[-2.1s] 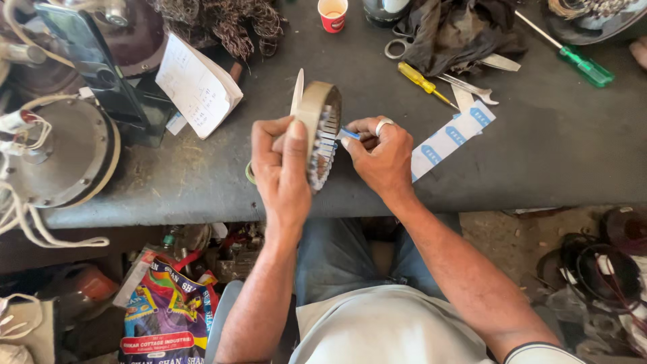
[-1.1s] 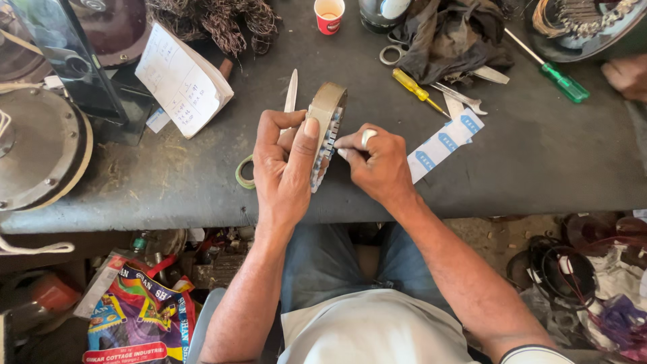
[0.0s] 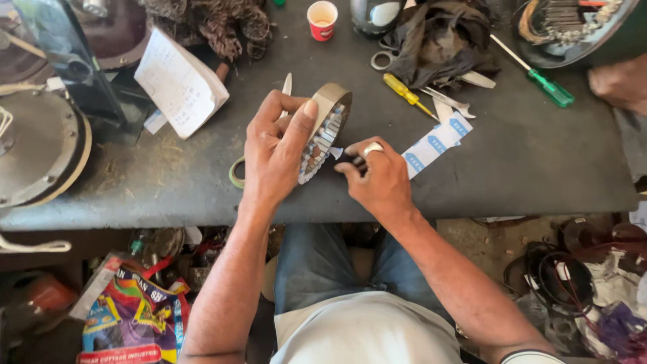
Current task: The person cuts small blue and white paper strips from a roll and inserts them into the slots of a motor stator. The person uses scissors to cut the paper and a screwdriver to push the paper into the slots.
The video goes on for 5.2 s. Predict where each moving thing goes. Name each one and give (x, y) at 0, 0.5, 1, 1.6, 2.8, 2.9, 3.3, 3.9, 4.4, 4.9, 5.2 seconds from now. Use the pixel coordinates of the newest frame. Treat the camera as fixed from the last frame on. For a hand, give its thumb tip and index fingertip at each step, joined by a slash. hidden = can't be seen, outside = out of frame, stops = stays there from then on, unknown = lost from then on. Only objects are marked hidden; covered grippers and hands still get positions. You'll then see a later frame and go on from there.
ring-shaped metal motor stator: (323, 131) (326, 127) (330, 134) (334, 187) (326, 136) (329, 136) (334, 142) (319, 85) (319, 75) (325, 59) (324, 64)
left hand: (309, 103)/(311, 109) (321, 100)/(319, 109) (326, 109)/(324, 114) (344, 230)/(306, 195) (333, 105)/(344, 120) (335, 106)/(344, 128) (337, 104)/(344, 116) (286, 18)/(270, 30) (277, 27)/(260, 38) outside outside
right hand: (338, 163)/(349, 154) (334, 157)/(342, 152) (339, 155)/(343, 143) (351, 178)/(362, 153) (338, 163)/(373, 95) (339, 162)/(371, 98) (338, 160)/(374, 98) (438, 157)/(452, 145) (429, 159)/(438, 151) stops

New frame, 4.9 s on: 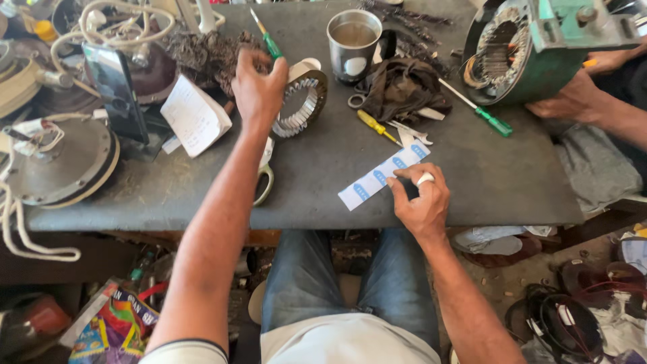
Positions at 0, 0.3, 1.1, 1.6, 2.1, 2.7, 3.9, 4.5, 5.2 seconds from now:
ring-shaped metal motor stator: (299, 101) (299, 104) (272, 113) stops
long blue and white paper strip: (384, 175) (384, 175) (384, 175) (354, 180) (360, 187) (357, 189) (332, 175) (330, 176) (333, 195)
small flat blue and white paper piece: hidden hidden hidden hidden hidden hidden (391, 164) (389, 163) (378, 171)
left hand: (278, 61)/(264, 63) (282, 62)/(273, 64) (305, 198)/(297, 191) (338, 227)/(335, 194) (295, 221)/(311, 205) (316, 226)/(317, 207) (298, 208)/(294, 202) (299, 211)/(297, 203) (290, 226)/(295, 213)
right hand: (389, 179)/(397, 173) (389, 178)/(397, 175) (418, 156)/(413, 144) (404, 174)/(404, 142) (411, 173)/(405, 148) (400, 183)/(406, 156) (391, 171)/(404, 153) (389, 167)/(405, 156) (383, 169)/(381, 166)

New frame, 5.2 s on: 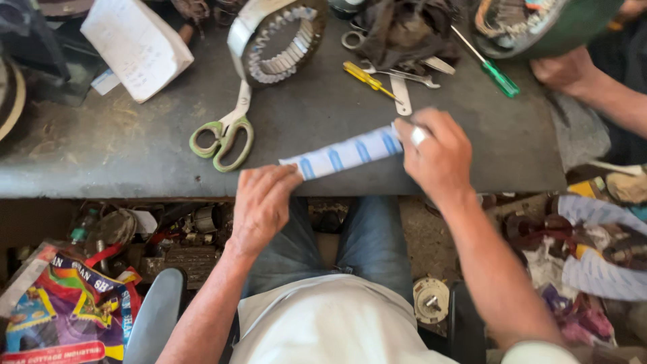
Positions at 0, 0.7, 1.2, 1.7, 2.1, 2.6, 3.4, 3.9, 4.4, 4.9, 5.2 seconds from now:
green-handled scissors: (231, 121) (231, 121) (231, 121) (231, 121) (243, 107) (334, 176) (390, 215) (394, 191) (395, 188) (390, 228) (359, 227)
long blue and white paper strip: (341, 155) (348, 167) (347, 166) (350, 171) (353, 163) (349, 163) (347, 149) (361, 182) (364, 181) (358, 141) (366, 142)
small flat blue and white paper piece: (396, 131) (303, 186) (305, 193) (306, 198) (304, 193) (302, 187) (298, 160) (312, 197) (315, 198) (314, 156) (319, 152)
left hand: (289, 188)/(298, 174) (288, 197)/(289, 191) (293, 206)/(294, 199) (304, 208)/(302, 202) (293, 201)/(292, 201) (292, 197)/(291, 192) (291, 170)/(286, 159) (305, 205)/(297, 192) (306, 207)/(301, 194) (307, 164)/(301, 151) (311, 157)/(307, 146)
right hand: (403, 130)/(401, 126) (316, 198)/(316, 194) (312, 203)/(306, 200) (309, 210)/(300, 192) (225, 144)/(216, 137) (395, 196)/(378, 186) (379, 258)/(377, 246) (378, 229)/(383, 221) (378, 223)/(386, 217) (388, 277)/(382, 262) (362, 265)/(359, 264)

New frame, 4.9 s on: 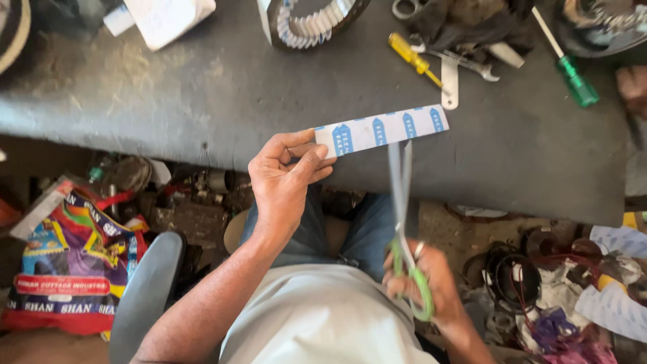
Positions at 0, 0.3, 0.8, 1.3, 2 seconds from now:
green-handled scissors: (401, 233) (367, 226) (348, 202) (348, 202) (375, 175)
left hand: (319, 148)/(315, 132) (325, 141)/(322, 128) (322, 142)/(317, 128) (320, 143)/(316, 131) (321, 134)/(313, 114)
right hand: (390, 284)/(386, 265) (364, 266)/(362, 262) (337, 238)/(337, 236) (337, 236)/(340, 238) (365, 222)/(393, 211)

